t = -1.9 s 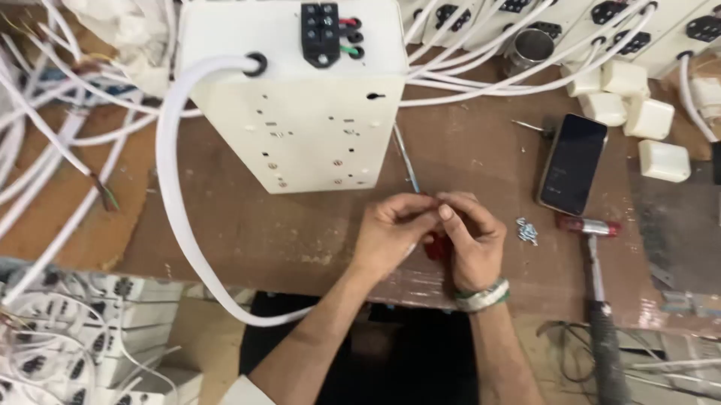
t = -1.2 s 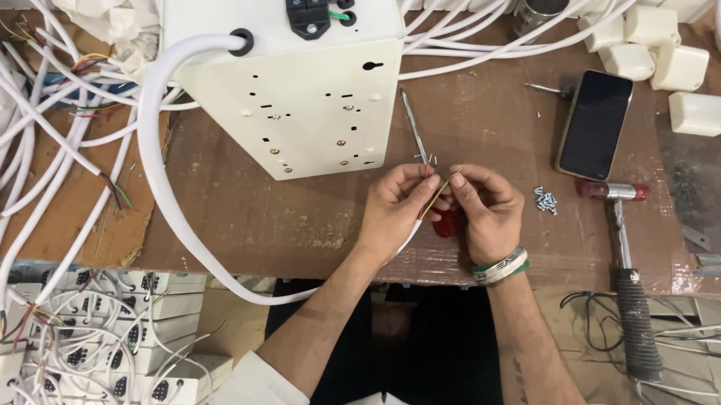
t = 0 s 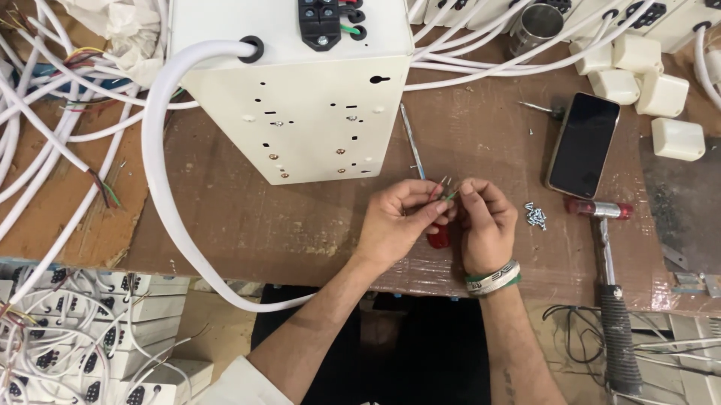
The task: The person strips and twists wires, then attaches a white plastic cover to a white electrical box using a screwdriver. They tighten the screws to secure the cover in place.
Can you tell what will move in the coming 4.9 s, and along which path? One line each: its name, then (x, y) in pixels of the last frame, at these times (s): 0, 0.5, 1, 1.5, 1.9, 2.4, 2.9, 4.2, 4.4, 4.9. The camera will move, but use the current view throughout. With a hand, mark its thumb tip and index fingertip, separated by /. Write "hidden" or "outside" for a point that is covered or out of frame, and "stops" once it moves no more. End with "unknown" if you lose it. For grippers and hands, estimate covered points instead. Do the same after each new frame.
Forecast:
white power cable with coloured wire ends: (164, 210) (159, 206) (175, 206) (197, 225) (209, 222) (199, 222) (197, 232) (191, 236) (197, 236) (201, 238)
black smartphone: (582, 146) (582, 146) (597, 145) (591, 137) (596, 129) (643, 73) (652, 35) (628, 58) (627, 63) (627, 64)
left hand: (440, 204)/(441, 191) (444, 207)/(445, 196) (441, 207)/(442, 196) (438, 206)/(440, 194) (436, 206)/(439, 193) (436, 207)/(439, 196) (442, 211)/(444, 202) stops
right hand: (466, 190)/(458, 187) (468, 193)/(461, 192) (565, 146)/(626, 140) (560, 150)/(624, 138) (565, 138)/(626, 138) (601, 85)/(681, 78) (610, 53)/(677, 38) (596, 90)/(633, 66) (604, 98)/(627, 79) (632, 72)/(635, 81)

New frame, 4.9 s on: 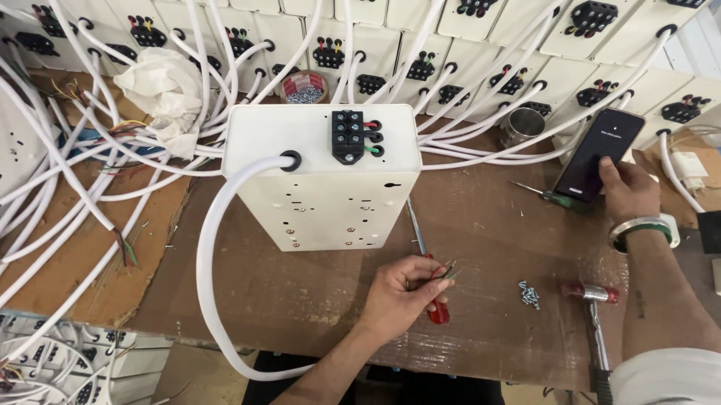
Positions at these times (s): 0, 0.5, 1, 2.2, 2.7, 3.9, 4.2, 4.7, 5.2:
white power cable with coloured wire ends: (206, 296) (207, 295) (193, 291) (220, 283) (215, 279) (226, 286) (224, 284) stops
left hand: (438, 283)/(442, 273) (443, 282)/(446, 273) (441, 285)/(444, 274) (450, 275)/(452, 267) stops
right hand: (603, 162)/(608, 168) (579, 179)/(597, 172) (598, 179)/(606, 167) (468, 269)/(466, 259) (529, 224)/(564, 212) (558, 202)/(600, 180) (542, 207)/(572, 186) (552, 207)/(585, 185) (555, 206)/(594, 185)

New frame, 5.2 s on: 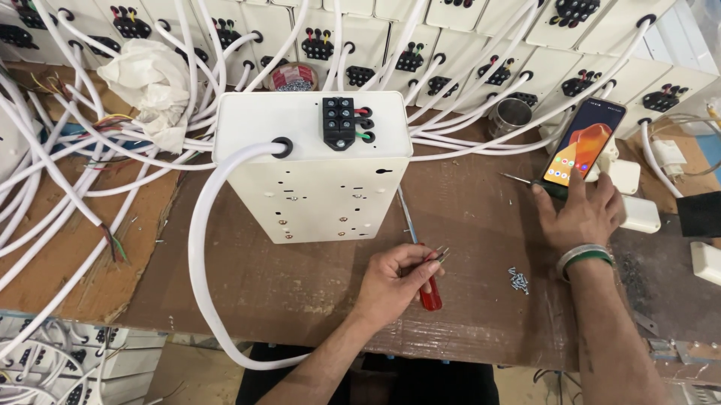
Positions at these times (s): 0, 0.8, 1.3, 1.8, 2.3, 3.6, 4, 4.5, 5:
white power cable with coloured wire ends: (198, 281) (208, 283) (205, 283) (200, 275) (204, 279) (180, 300) (181, 294) (174, 298) (180, 300)
left hand: (432, 266)/(436, 259) (433, 265)/(437, 258) (433, 264)/(437, 257) (426, 262)/(430, 255) (421, 256)/(425, 249) (381, 258)/(395, 252) (374, 234)/(385, 223) (354, 230)/(359, 218) (350, 237)/(354, 224)
right hand: (537, 194)/(575, 171) (536, 188)/(575, 161) (544, 188)/(589, 171) (440, 264)/(437, 252) (431, 251)/(429, 241) (402, 242)/(392, 239) (392, 214)/(380, 207) (527, 165)/(581, 140) (520, 163)/(580, 153)

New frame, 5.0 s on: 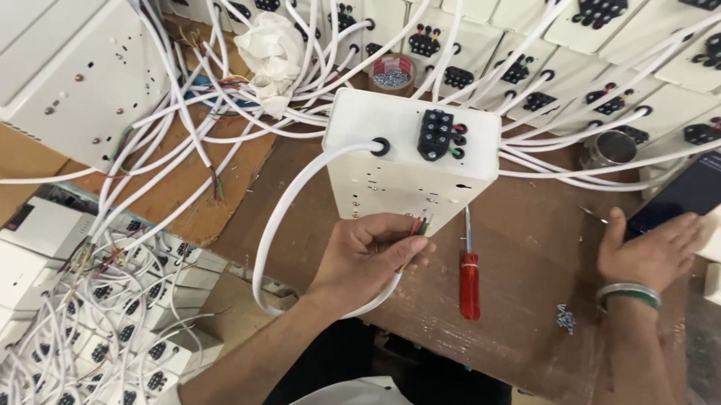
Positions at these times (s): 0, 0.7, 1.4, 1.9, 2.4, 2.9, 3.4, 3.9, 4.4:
white power cable with coloured wire ends: (263, 253) (268, 246) (271, 244) (267, 248) (272, 246) (285, 247) (291, 250) (304, 256) (298, 255)
left hand: (417, 242)/(424, 231) (432, 258)/(439, 245) (434, 263)/(440, 257) (436, 267)/(441, 258) (433, 263)/(436, 257) (428, 259)/(432, 245) (419, 249)/(421, 238) (420, 242)/(421, 236) (410, 236)/(414, 211)
right hand: (613, 212)/(694, 220) (446, 261)/(450, 239) (449, 257)/(444, 243) (449, 255)/(449, 240) (447, 258)/(443, 243) (438, 263)/(436, 239) (434, 263)/(433, 252) (433, 251)/(430, 247) (459, 251)/(444, 248)

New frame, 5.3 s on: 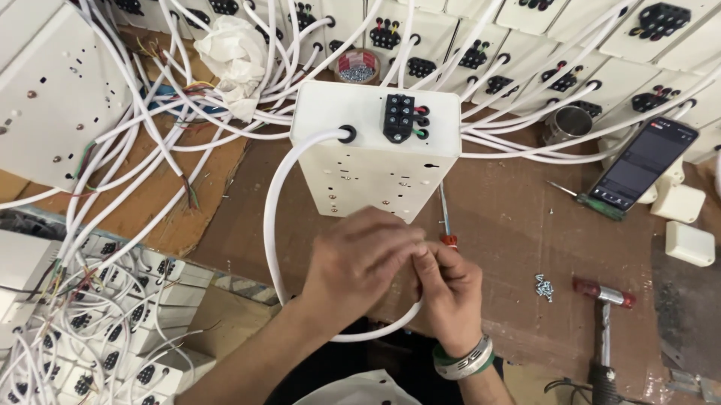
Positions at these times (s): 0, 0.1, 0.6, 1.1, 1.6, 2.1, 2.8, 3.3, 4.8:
left hand: (410, 247)/(412, 232) (411, 268)/(424, 252) (394, 232)/(397, 228) (399, 241)/(405, 237) (394, 243)/(401, 235) (396, 245)/(406, 238) (405, 252)/(406, 247) (398, 248)/(405, 240) (405, 256)/(411, 243)
right hand: (420, 252)/(407, 261) (422, 252)/(409, 253) (410, 263)/(411, 256) (398, 273)/(392, 273) (400, 274)/(389, 267) (408, 273)/(396, 285) (409, 270)/(397, 286) (401, 269)/(397, 278) (412, 261)/(409, 260)

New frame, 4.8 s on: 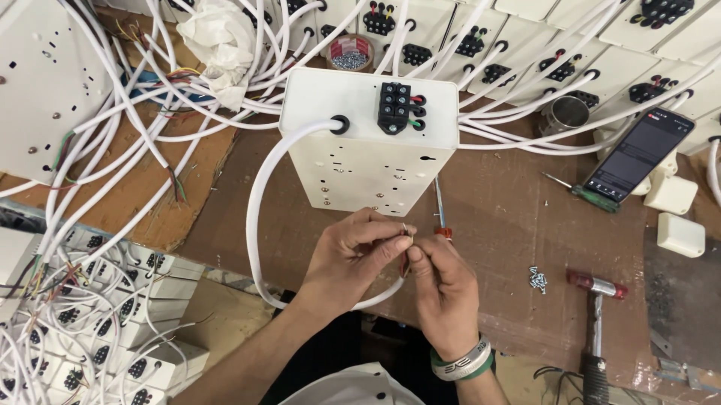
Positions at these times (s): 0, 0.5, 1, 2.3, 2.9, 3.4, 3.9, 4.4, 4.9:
white power cable with coloured wire ends: (254, 242) (251, 244) (251, 244) (242, 246) (241, 244) (237, 260) (220, 265) stops
left hand: (403, 245)/(410, 232) (403, 243)/(407, 240) (402, 242)/(404, 236) (407, 260)/(408, 254) (408, 262)/(411, 254) (381, 239)/(381, 237) (380, 247)/(379, 244) (385, 249)/(383, 244) (386, 251)/(383, 244)
right hand: (411, 250)/(408, 250) (408, 255)/(406, 246) (412, 255)/(420, 243) (413, 251)/(418, 243) (416, 248)/(421, 246) (671, 149)/(682, 144) (685, 124)/(686, 119) (673, 142)/(678, 131) (651, 145)/(663, 142)

